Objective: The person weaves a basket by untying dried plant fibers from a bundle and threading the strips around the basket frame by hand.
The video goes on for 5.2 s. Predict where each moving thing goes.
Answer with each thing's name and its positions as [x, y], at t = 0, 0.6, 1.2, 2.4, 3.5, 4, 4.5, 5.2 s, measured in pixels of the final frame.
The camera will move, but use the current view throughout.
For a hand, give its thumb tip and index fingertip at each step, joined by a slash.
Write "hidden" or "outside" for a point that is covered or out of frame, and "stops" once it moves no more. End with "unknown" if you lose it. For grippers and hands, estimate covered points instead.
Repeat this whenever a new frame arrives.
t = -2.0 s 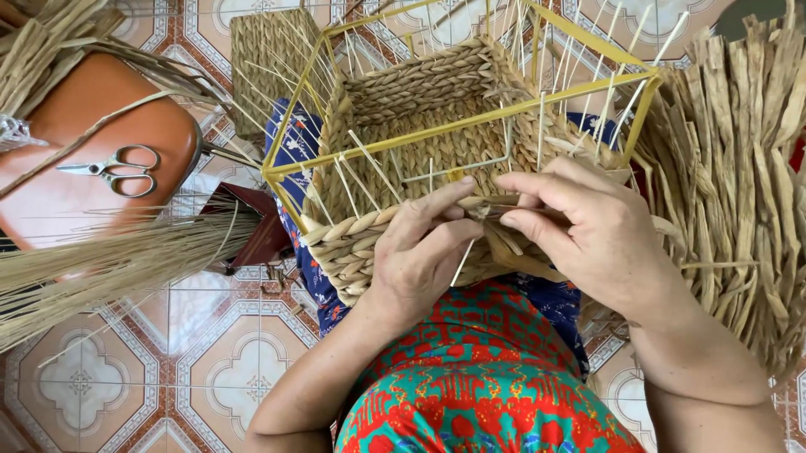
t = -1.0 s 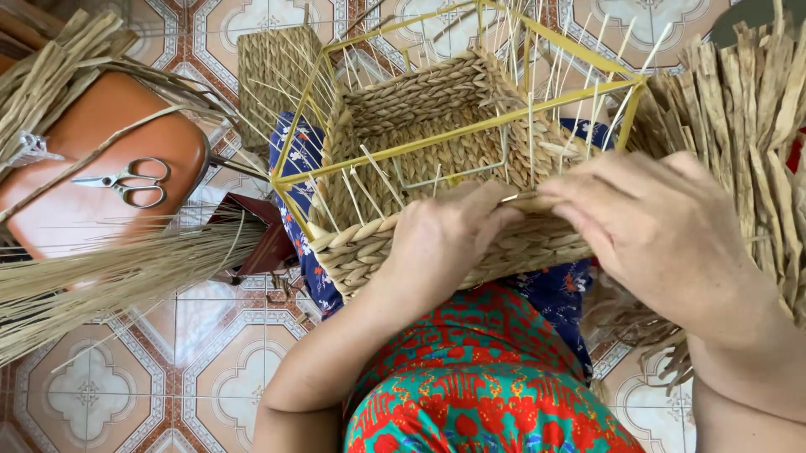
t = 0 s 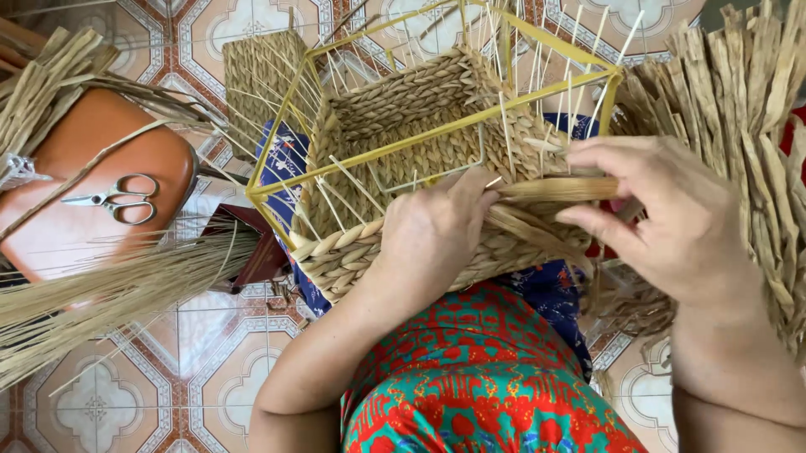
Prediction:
dried plant fiber strip: [535, 233] [566, 189] [540, 203] [550, 248] [629, 94] [634, 115] [582, 176] [589, 197]
dried plant fiber strip: [560, 190] [522, 230] [547, 182] [572, 192] [587, 191] [536, 195] [572, 213] [628, 165]
left hand: [492, 195]/[485, 184] [464, 216]/[454, 194] [516, 207]/[504, 188] [512, 203]/[540, 175] [529, 187]/[514, 179] [517, 177]/[512, 160] [542, 182]/[557, 168] [568, 207]/[578, 164]
right hand: [563, 216]/[578, 174] [552, 244]/[581, 209] [570, 207]/[568, 194] [573, 209]/[602, 168] [593, 209]/[601, 195] [569, 186]/[573, 177] [617, 174]/[629, 167] [615, 210]/[617, 189]

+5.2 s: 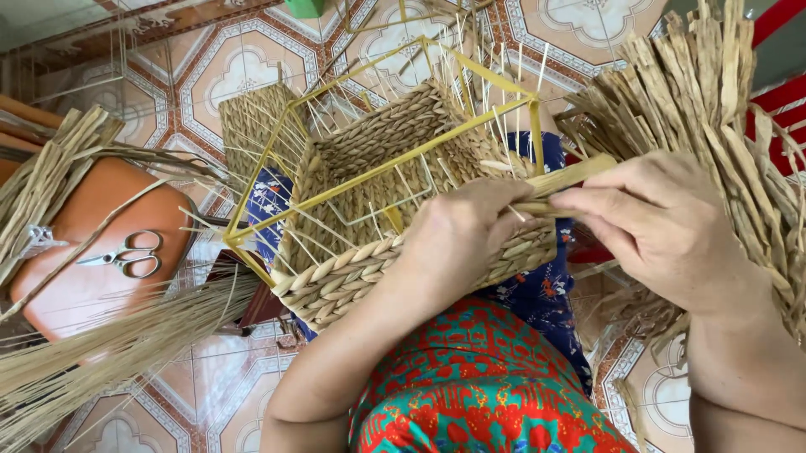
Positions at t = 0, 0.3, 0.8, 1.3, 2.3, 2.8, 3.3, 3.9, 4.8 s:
dried plant fiber strip: [539, 209] [596, 112] [555, 133] [598, 146] [533, 183] [535, 178] [551, 169] [560, 191] [548, 194]
dried plant fiber strip: [569, 175] [530, 193] [531, 209] [538, 213] [541, 215] [544, 209] [541, 209] [568, 146] [551, 82]
left hand: [521, 220]/[520, 180] [505, 193]/[492, 183] [499, 197]/[499, 169] [496, 208]/[506, 179] [499, 196]/[496, 168] [484, 158]/[483, 151] [496, 199]/[488, 169] [550, 203]/[531, 194] [527, 174]/[520, 165]
right hand: [569, 217]/[564, 198] [551, 206]/[541, 195] [573, 159]/[576, 157] [576, 147]/[574, 145] [553, 182]/[559, 175] [552, 176]/[558, 171] [596, 183]/[600, 172] [582, 142]/[597, 123] [537, 122]/[536, 89]

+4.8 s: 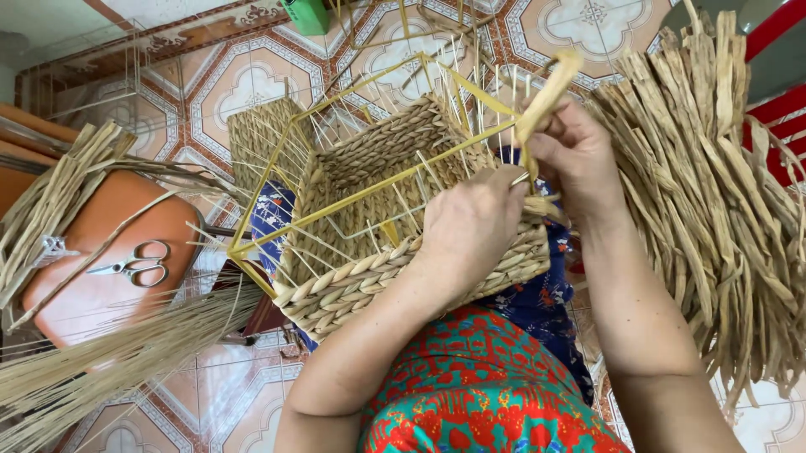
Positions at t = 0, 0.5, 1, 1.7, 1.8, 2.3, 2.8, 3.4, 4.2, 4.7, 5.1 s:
woven basket with yellow wire frame: [398, 204] [397, 210] [406, 213] [398, 205] [401, 204] [399, 205] [299, 191] [396, 180] [421, 187] [366, 184] [355, 191]
dried plant fiber strip: [542, 208] [547, 178] [596, 200] [552, 206] [556, 208] hidden hidden [345, 294] [329, 293] [305, 270] [304, 273]
dried plant fiber strip: [544, 101] [507, 231] [632, 143] [549, 185] [561, 182] [516, 144] [436, 77] [341, 205] [334, 241] [321, 213] [294, 205]
left hand: [521, 188]/[515, 179] [437, 203]/[440, 165] [236, 290]/[221, 268] [518, 218]/[537, 169] [521, 205]/[537, 166] [559, 182]/[547, 156] [362, 79]/[351, 71] [238, 238]/[237, 218] [264, 243]/[258, 232] [261, 234]/[254, 223] [257, 238]/[250, 230]
right hand: [531, 138]/[530, 107] [563, 169]/[550, 158] [627, 171]/[609, 160] [567, 218]/[581, 181] [572, 222]/[574, 191] [541, 168]/[543, 157] [556, 152]/[554, 131] [563, 181]/[559, 140] [596, 208]/[602, 200] [353, 286]/[330, 269] [258, 211]/[244, 197]

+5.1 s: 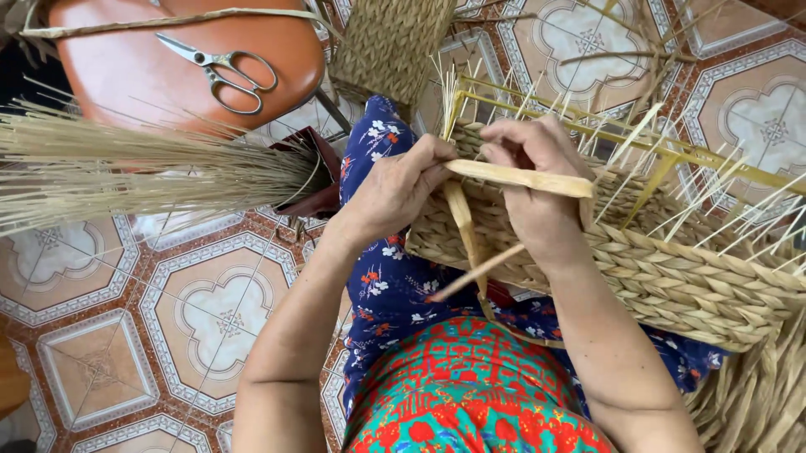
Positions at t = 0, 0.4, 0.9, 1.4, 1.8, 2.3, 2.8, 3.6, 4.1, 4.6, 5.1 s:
woven basket with yellow wire frame: [617, 226] [609, 223] [607, 221] [599, 212] [604, 219] [614, 230] [618, 237] stops
dried plant fiber strip: [469, 245] [476, 251] [475, 255] [539, 205] [553, 151] [549, 130] [559, 225] [585, 235] [638, 206] [620, 229] [539, 265]
dried plant fiber strip: [529, 179] [553, 185] [519, 206] [547, 306] [484, 198] [525, 227] [537, 239] [553, 238] [586, 232] [512, 219] [558, 218]
left hand: [446, 169]/[447, 157] [467, 169]/[458, 165] [461, 153]/[468, 162] [476, 193]/[478, 182] [463, 177]/[458, 161] [465, 180]/[466, 167] [497, 193]/[502, 180] [483, 188]/[479, 148] [514, 194]/[501, 182] [481, 203]/[488, 181] [509, 201]/[518, 193]
right hand: [484, 151]/[493, 129] [506, 234]/[517, 205] [548, 237]/[566, 219] [546, 225]/[541, 199] [506, 202]/[507, 162] [554, 187]/[557, 179] [569, 249]/[578, 220] [641, 303]/[663, 271] [760, 279]/[752, 255] [529, 188]/[523, 172] [587, 250]/[607, 214]

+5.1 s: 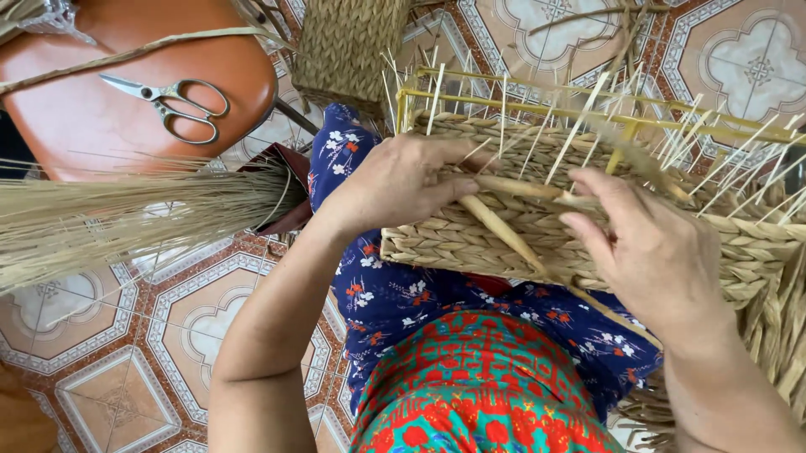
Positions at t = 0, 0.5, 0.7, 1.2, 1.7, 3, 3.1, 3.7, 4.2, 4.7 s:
woven basket with yellow wire frame: [589, 201] [584, 196] [583, 196] [596, 198] [600, 201] [606, 192] [600, 192] [605, 189] [601, 194] [597, 194]
dried plant fiber strip: [516, 242] [507, 230] [503, 234] [557, 127] [564, 117] [575, 204] [569, 207] [629, 324] [544, 228] [561, 298]
dried plant fiber strip: [529, 190] [562, 202] [559, 203] [499, 200] [532, 237] [527, 237] [526, 263] [632, 255] [635, 190] [636, 193]
left hand: [476, 180]/[485, 170] [451, 166]/[450, 134] [459, 176]/[467, 129] [477, 175]/[471, 163] [486, 170]/[490, 162] [496, 168]/[491, 148] [489, 164]/[488, 155] [514, 213]/[520, 192] [502, 191]/[497, 176] [511, 175]/[513, 164]
right hand: [564, 218]/[578, 178] [580, 256]/[590, 228] [525, 267]/[538, 246] [524, 198]/[524, 176] [550, 187]/[546, 181] [556, 307]/[564, 247] [566, 327]/[562, 276] [740, 420]/[732, 386] [557, 193]/[558, 182] [540, 216]/[541, 199]

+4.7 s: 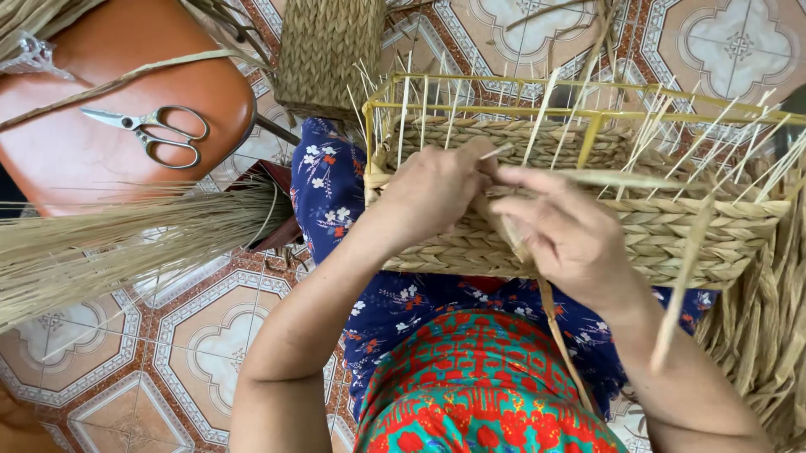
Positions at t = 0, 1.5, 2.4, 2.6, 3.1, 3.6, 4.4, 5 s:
dried plant fiber strip: [544, 289] [588, 215] [551, 204] [551, 205] [601, 283] [589, 328] [610, 266] [669, 216]
dried plant fiber strip: [604, 180] [529, 221] [549, 249] [554, 250] [617, 215] [582, 186] [587, 214] [597, 222]
left hand: [484, 172]/[485, 161] [491, 200]/[496, 183] [522, 170]/[522, 182] [506, 164]/[510, 159] [539, 215]/[544, 182] [527, 189]/[520, 182] [528, 166]/[529, 152] [565, 209]/[559, 195]
right hand: [513, 211]/[511, 194] [531, 177]/[535, 157] [579, 236]/[591, 215] [597, 231]/[609, 216] [619, 234]/[603, 211] [540, 221]/[542, 208] [641, 241]/[651, 226] outside/[768, 237]

